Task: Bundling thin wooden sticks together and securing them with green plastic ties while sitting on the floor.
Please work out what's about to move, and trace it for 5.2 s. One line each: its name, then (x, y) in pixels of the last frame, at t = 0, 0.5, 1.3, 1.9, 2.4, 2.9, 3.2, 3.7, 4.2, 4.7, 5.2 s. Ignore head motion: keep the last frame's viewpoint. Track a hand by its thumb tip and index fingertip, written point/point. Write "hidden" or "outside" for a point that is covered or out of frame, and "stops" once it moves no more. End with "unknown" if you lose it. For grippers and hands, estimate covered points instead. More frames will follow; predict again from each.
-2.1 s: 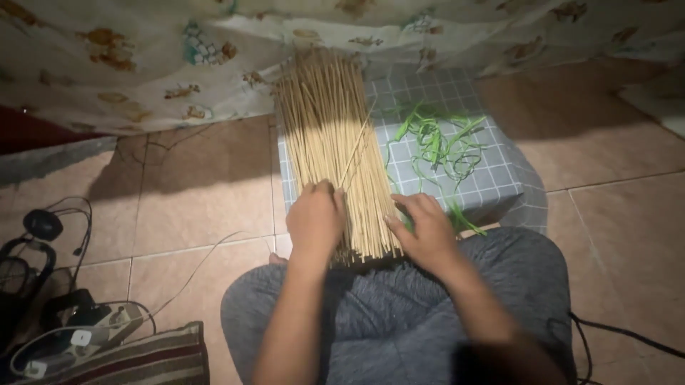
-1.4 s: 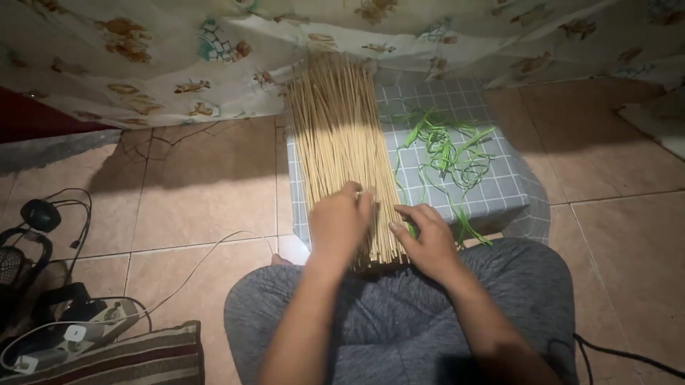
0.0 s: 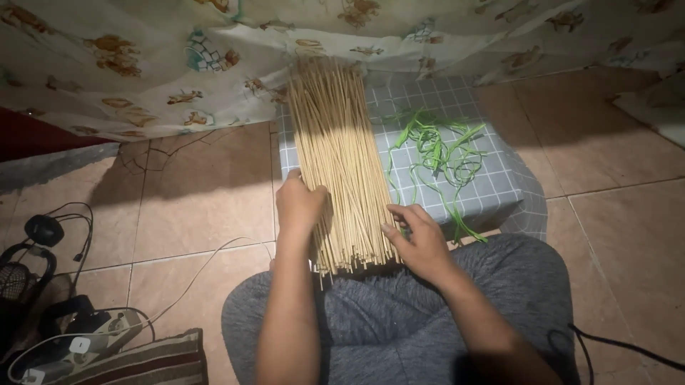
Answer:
bundle of thin wooden sticks: (305, 171) (301, 170) (302, 172) (286, 153) (225, 125) (272, 112) (242, 115) (281, 143) (296, 150) (262, 142) (245, 109)
left hand: (318, 191)/(299, 176) (324, 190)/(294, 170) (325, 186)/(295, 168) (303, 172)/(288, 158) (268, 164)/(244, 148) (302, 166)/(288, 167) (294, 166)/(293, 165) (311, 175)/(321, 188) (331, 185)/(318, 189) (315, 181)/(319, 174) (300, 165)/(301, 174)
right hand: (380, 226)/(388, 210) (382, 226)/(389, 210) (382, 228)/(388, 211) (383, 227)/(389, 209) (381, 227)/(388, 208) (381, 227)/(389, 209) (385, 220)/(390, 203) (357, 221)/(360, 190) (374, 237)/(376, 202) (381, 228)/(373, 214) (392, 194)/(398, 191)

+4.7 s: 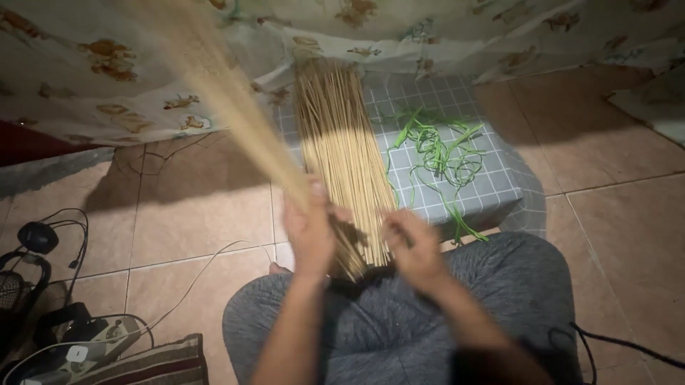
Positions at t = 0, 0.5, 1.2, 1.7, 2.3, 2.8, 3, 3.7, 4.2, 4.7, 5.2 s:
bundle of thin wooden sticks: (262, 144) (245, 111) (411, 137) (381, 128) (276, 115) (287, 137) (292, 135) (305, 137) (294, 142) (270, 144) (273, 139)
green plastic tie: hidden (410, 239) (404, 225) (384, 213) (417, 177) (357, 196) (360, 196) (386, 199) (356, 202) (449, 171) (384, 196)
left hand: (317, 183)/(320, 175) (301, 167)/(302, 176) (415, 235)/(405, 219) (383, 216)/(383, 218) (296, 175)/(306, 179) (320, 185)/(313, 184) (321, 187)/(325, 189) (339, 190)/(323, 193) (335, 190)/(334, 181) (320, 184)/(310, 177) (316, 183)/(320, 178)
right hand: (383, 228)/(375, 215) (394, 194)/(399, 192) (434, 190)/(436, 175) (394, 216)/(388, 201) (406, 210)/(401, 199) (347, 227)/(367, 232) (356, 224)/(367, 233) (383, 231)/(379, 236) (362, 238)/(366, 243) (420, 196)/(424, 198) (372, 226)/(382, 230)

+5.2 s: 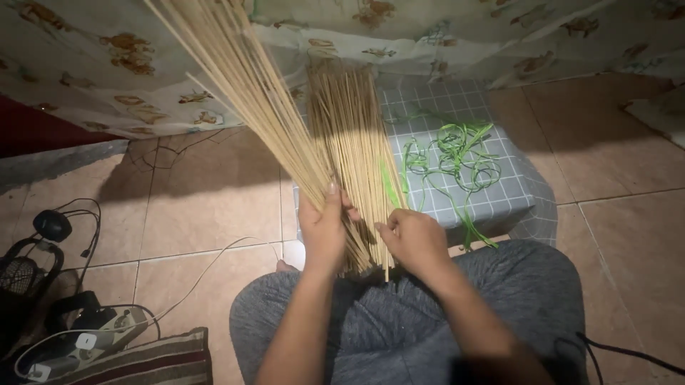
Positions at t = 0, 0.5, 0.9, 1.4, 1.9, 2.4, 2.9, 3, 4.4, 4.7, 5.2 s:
bundle of thin wooden sticks: (287, 139) (298, 141) (303, 146) (331, 152) (203, 131) (289, 104) (261, 103) (275, 101) (231, 135) (262, 136) (295, 145)
green plastic tie: (394, 198) (395, 196) (407, 196) (397, 194) (459, 172) (554, 147) (587, 151) (564, 155) (402, 186) (380, 193) (397, 191)
left hand: (328, 183)/(333, 179) (336, 187)/(341, 183) (343, 188)/(348, 190) (369, 196)/(363, 189) (298, 175)/(291, 173) (320, 170)/(318, 180) (309, 167)/(308, 172) (306, 164)/(304, 175) (298, 166)/(320, 193) (324, 175)/(330, 190) (339, 185)/(346, 198)
right hand: (382, 228)/(392, 232) (387, 225)/(392, 228) (404, 226)/(403, 226) (390, 232)/(388, 232) (443, 200)/(436, 200) (523, 180)/(510, 174) (542, 182)/(541, 158) (528, 186)/(525, 163) (400, 226)/(397, 215) (369, 226)/(381, 227) (395, 219)/(392, 220)

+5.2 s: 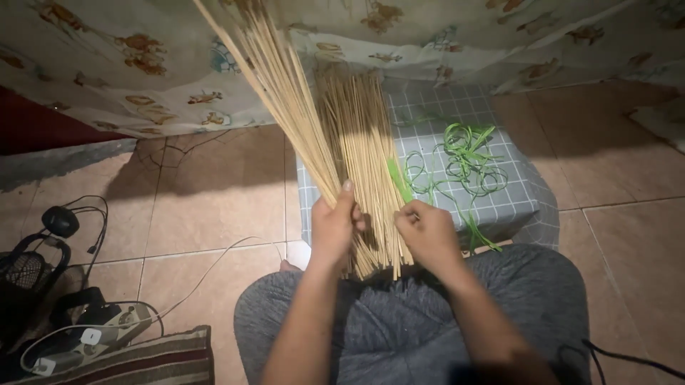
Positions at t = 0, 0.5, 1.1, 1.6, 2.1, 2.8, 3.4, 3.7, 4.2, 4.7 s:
bundle of thin wooden sticks: (305, 144) (332, 150) (182, 146) (206, 148) (228, 150) (255, 146) (297, 134) (323, 147) (294, 265) (368, 280)
green plastic tie: (405, 192) (399, 197) (594, 243) (609, 169) (450, 177) (394, 201) (429, 200) (453, 199) (505, 197) (471, 215)
left hand: (347, 185)/(354, 198) (369, 191)/(380, 201) (297, 174)/(303, 171) (307, 173)/(320, 181) (308, 166)/(329, 196) (330, 181)/(349, 205) (386, 190)/(402, 233) (408, 222)/(285, 175) (403, 288)/(400, 269) (436, 297)/(440, 271)
right hand: (402, 220)/(398, 221) (383, 234)/(385, 234) outside/(657, 205) (567, 201)/(564, 185) (436, 222)/(431, 211) (383, 253)/(380, 228) (387, 253)/(396, 257) (425, 240)/(433, 234) (496, 278)/(465, 218) (632, 241)/(437, 231)

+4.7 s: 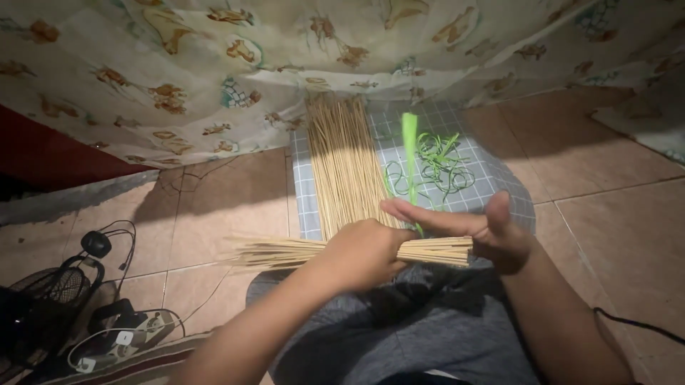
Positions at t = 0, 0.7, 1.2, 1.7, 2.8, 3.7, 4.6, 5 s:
bundle of thin wooden sticks: (348, 252) (308, 265) (315, 248) (254, 241) (284, 268) (266, 250) (226, 259) (256, 259)
green plastic tie: (411, 187) (409, 214) (391, 204) (376, 198) (420, 237) (423, 258) (367, 222) (385, 219)
left hand: (401, 261)/(406, 244) (426, 274)/(392, 264) (399, 235)/(392, 237) (353, 206)/(348, 209) (381, 250)/(372, 253) (381, 256)/(371, 259) (341, 216)/(331, 226) (361, 220)/(352, 225)
right hand: (508, 191)/(393, 205) (416, 221)/(387, 219) (409, 255)/(402, 249) (431, 261)/(431, 248) (406, 225)/(414, 246) (456, 253)/(444, 251) (406, 304)/(419, 306) (405, 285)/(404, 292)

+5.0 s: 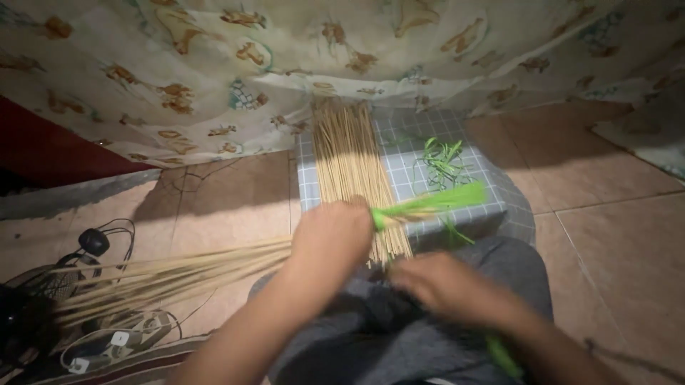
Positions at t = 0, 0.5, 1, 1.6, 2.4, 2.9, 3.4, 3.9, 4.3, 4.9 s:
bundle of thin wooden sticks: (252, 259) (253, 257) (314, 292) (377, 292) (367, 283) (363, 276) (362, 280) (363, 277) (365, 277) (361, 272)
green plastic tie: (383, 218) (387, 218) (415, 268) (391, 215) (387, 191) (390, 199) (378, 209) (384, 210) (376, 217) (373, 221)
left hand: (359, 219)/(350, 224) (359, 220)/(352, 225) (429, 292)/(388, 268) (394, 214)/(415, 223) (387, 205)/(381, 202) (385, 206)/(382, 196) (388, 208)/(385, 203) (382, 211)/(389, 207) (375, 212)/(379, 224) (355, 201)/(356, 207)
right hand: (402, 285)/(402, 292) (404, 283)/(406, 283) (400, 237)/(399, 244) (401, 239)/(403, 255) (395, 201)/(400, 183) (388, 213)/(389, 203) (382, 205)/(380, 202) (391, 200)/(391, 183) (378, 226)/(383, 208) (406, 227)/(411, 244)

